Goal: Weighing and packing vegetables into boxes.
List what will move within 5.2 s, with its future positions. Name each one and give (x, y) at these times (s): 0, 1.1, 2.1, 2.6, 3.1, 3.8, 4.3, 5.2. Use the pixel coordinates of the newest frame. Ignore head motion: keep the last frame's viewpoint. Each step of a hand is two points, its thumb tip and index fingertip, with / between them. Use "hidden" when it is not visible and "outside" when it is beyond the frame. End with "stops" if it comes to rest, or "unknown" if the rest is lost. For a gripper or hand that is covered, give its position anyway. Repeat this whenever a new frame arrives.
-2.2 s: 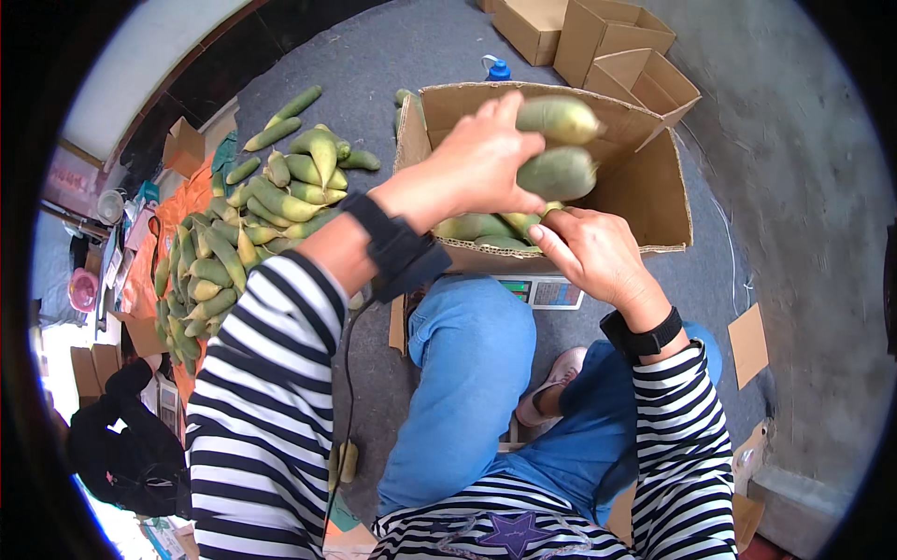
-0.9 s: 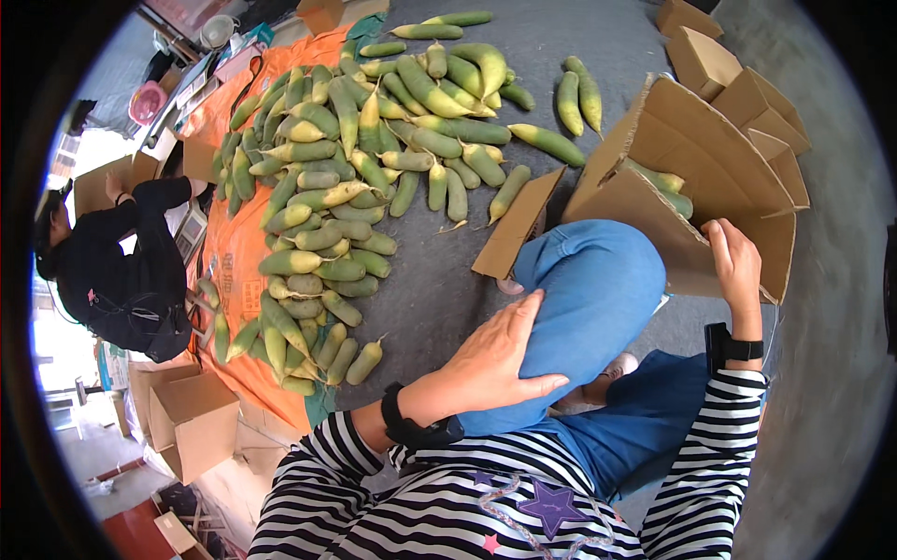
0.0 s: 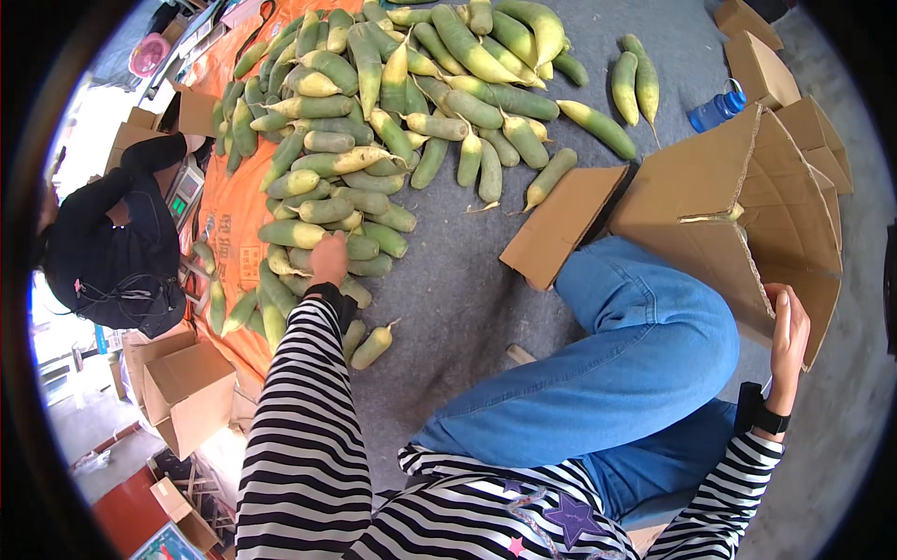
green radish with yellow tip: hidden (442, 234) (727, 235) stops
plump yellow-green radish: hidden hidden hidden hidden hidden hidden (370, 262) (765, 201)
left hand: (342, 243)/(338, 242) (423, 249)/(431, 216) (752, 256)/(761, 228) (722, 183)/(752, 127) (472, 245)/(456, 173) (404, 265)/(377, 241) (394, 260)/(382, 268) (756, 237)/(773, 193)
right hand: (784, 290)/(770, 292) (789, 299)/(776, 294) (792, 298)/(775, 303) (791, 300)/(779, 306) (786, 299)/(781, 297) (773, 311)/(770, 305) (754, 322)/(767, 306) (740, 321)/(752, 313)

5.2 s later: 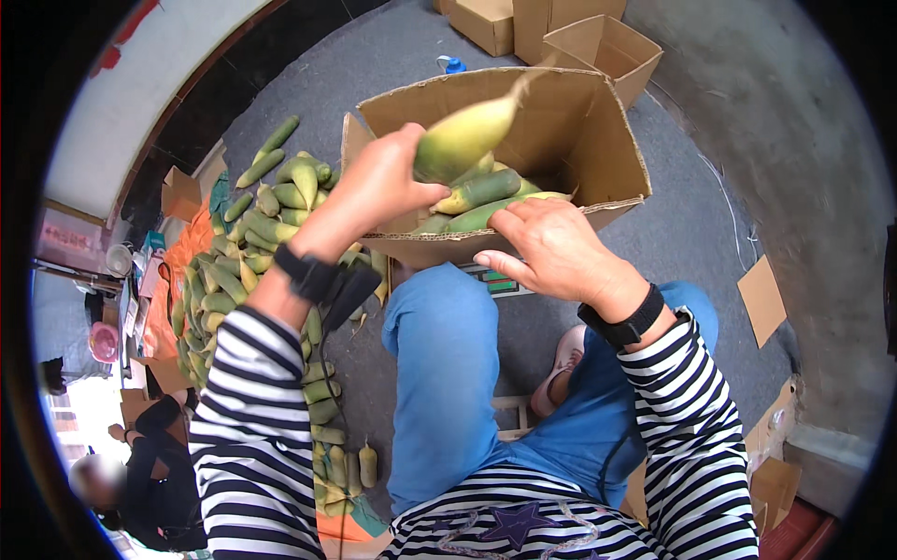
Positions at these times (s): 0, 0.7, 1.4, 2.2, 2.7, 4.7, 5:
plump yellow-green radish: (462, 137) (443, 202) stops
left hand: (436, 188)/(423, 141) (436, 350)/(422, 290) (431, 352)/(415, 293) (305, 346)/(287, 320) (381, 420)/(371, 390) (422, 363)/(351, 302) (418, 362)/(345, 305)
right hand: (483, 258)/(508, 233) (492, 211)/(506, 191) (487, 214)/(505, 203) (483, 223)/(494, 202) (477, 229)/(493, 212) outside outside

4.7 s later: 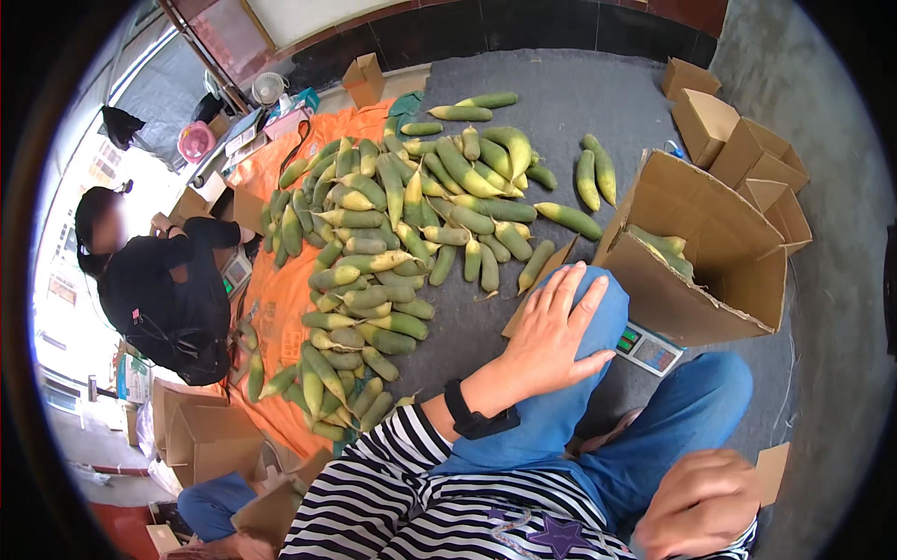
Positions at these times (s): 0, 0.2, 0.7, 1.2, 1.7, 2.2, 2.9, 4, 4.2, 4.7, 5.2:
open cardboard box: (690, 252) (690, 252) (690, 252) (690, 252) (697, 259) (771, 407) outside (722, 548) (748, 558) stops
left hand: (602, 353)/(602, 276) (599, 351)/(595, 274) (571, 324)/(567, 253) (611, 177)/(575, 180) (588, 181)/(580, 188) (737, 305)/(727, 309) (808, 425)/(793, 424) (605, 325)/(613, 301) (612, 331)/(614, 304) (625, 334)/(624, 307) (593, 331)/(595, 262)
right hand: outside/(638, 537) outside outside (825, 312)/(805, 347) (750, 280)/(749, 289) (786, 458)/(777, 474) outside outside (780, 442)/(789, 428) (721, 404)/(742, 371) (720, 398)/(744, 365)

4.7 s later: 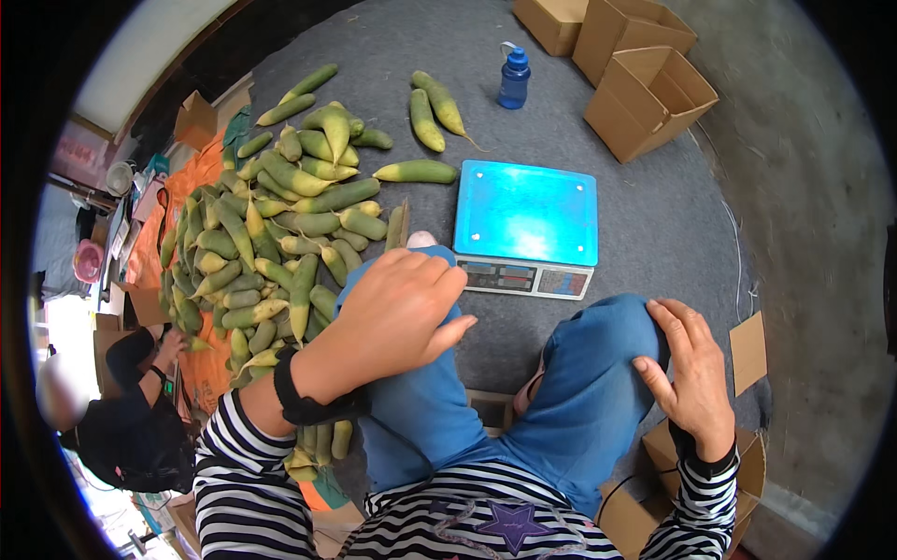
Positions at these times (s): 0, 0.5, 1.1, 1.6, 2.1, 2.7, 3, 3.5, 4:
open cardboard box: (635, 515) (635, 515) (635, 515) (642, 456) (668, 435) (615, 145) (576, 159) (562, 165) (562, 165)
left hand: (463, 324)/(447, 294) (417, 341)/(385, 259) (416, 315)/(422, 268) (412, 323)/(412, 275) (422, 328)/(416, 283) (420, 330)/(412, 285) (421, 332)/(409, 288) (324, 292)/(326, 280) (335, 312)/(331, 322)
right hand: (636, 359)/(658, 306) (635, 347)/(662, 292) (589, 368)/(624, 356) (632, 457)/(636, 462) (670, 439)/(680, 448) (654, 231)/(664, 222) (587, 222)/(599, 208) (733, 269)/(710, 220) (640, 239)/(628, 198)

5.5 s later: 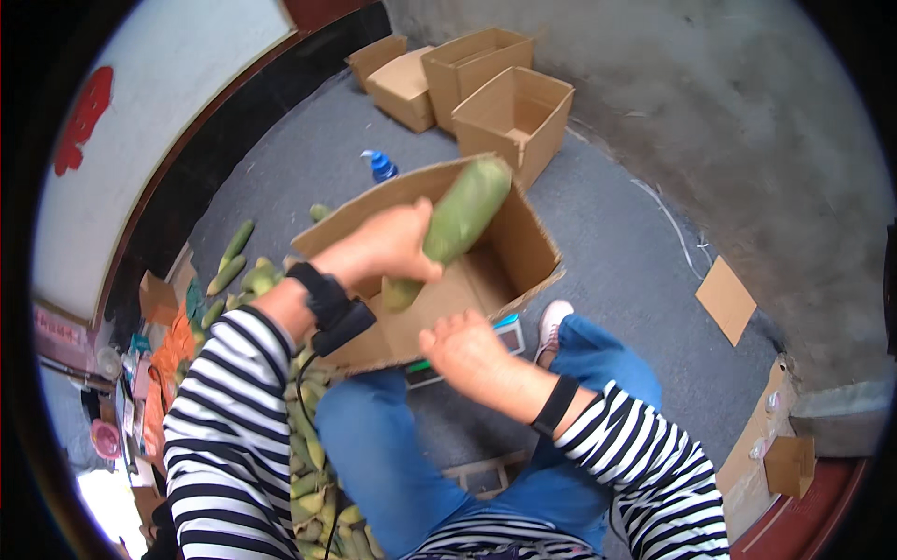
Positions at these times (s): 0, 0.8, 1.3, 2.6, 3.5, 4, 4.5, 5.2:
large green radish: (451, 228) (443, 322) stops
thick green radish: (282, 438) (282, 438) (282, 438) (305, 426) (442, 297) (424, 332) stops
short green radish with yellow tip: (342, 424) (342, 424) (342, 424) (342, 424) (342, 424) (342, 424) (356, 426) (237, 388)
left hand: (430, 273)/(421, 221) (469, 271)/(457, 249) (248, 374)/(252, 368) (303, 434)/(304, 440) (425, 292)/(432, 275) (283, 360)/(281, 349) (366, 424)/(361, 412) (232, 410)/(213, 400)
right hand: (441, 351)/(438, 343) (459, 352)/(450, 344) (465, 343)/(459, 334) (468, 340)/(455, 330) (459, 350)/(454, 340) (465, 347)/(455, 336) (469, 343)/(452, 333) (469, 351)/(453, 338)

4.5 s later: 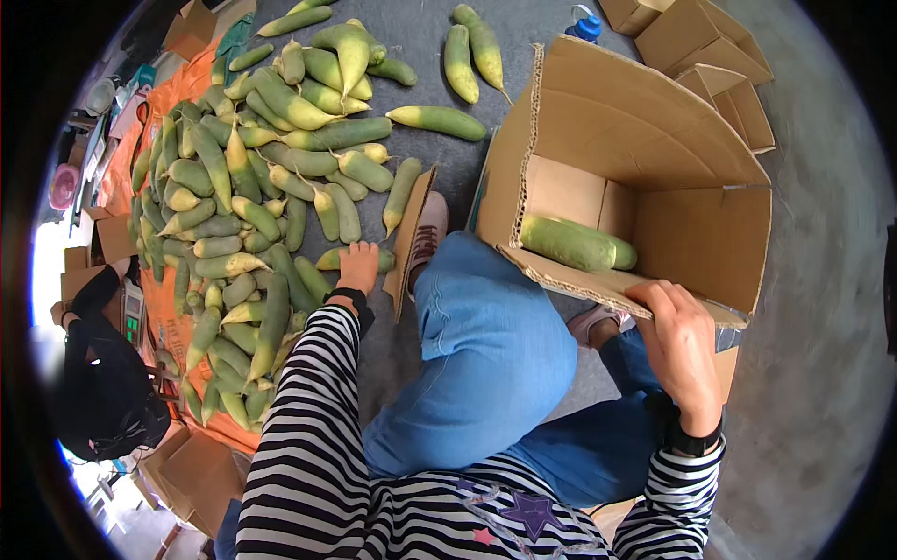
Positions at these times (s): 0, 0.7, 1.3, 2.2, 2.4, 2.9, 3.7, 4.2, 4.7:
short green radish with yellow tip: (355, 260) (262, 176) (602, 218) (602, 218) (602, 218) hidden hidden hidden hidden
long dark green radish: (272, 325) (272, 325) (292, 298) (304, 283) (305, 221) (636, 225) (589, 221) stops
slender green radish: hidden hidden hidden hidden hidden hidden (304, 290) (300, 267) (300, 263)
left hand: (367, 265)/(369, 248) (242, 216)/(210, 184) (663, 172)/(652, 150) (303, 320)/(289, 309) (298, 288)/(279, 260) (601, 238)/(603, 192) (209, 262)/(185, 250) (322, 283)/(301, 282) (318, 280)/(292, 265)
right hand: (644, 316)/(639, 296) (630, 319)/(629, 296) (616, 333)/(624, 298) (637, 312)/(638, 294) (622, 326)/(631, 296) (619, 334)/(621, 298) (641, 318)/(638, 300) (648, 323)/(644, 303) (636, 324)/(635, 305)

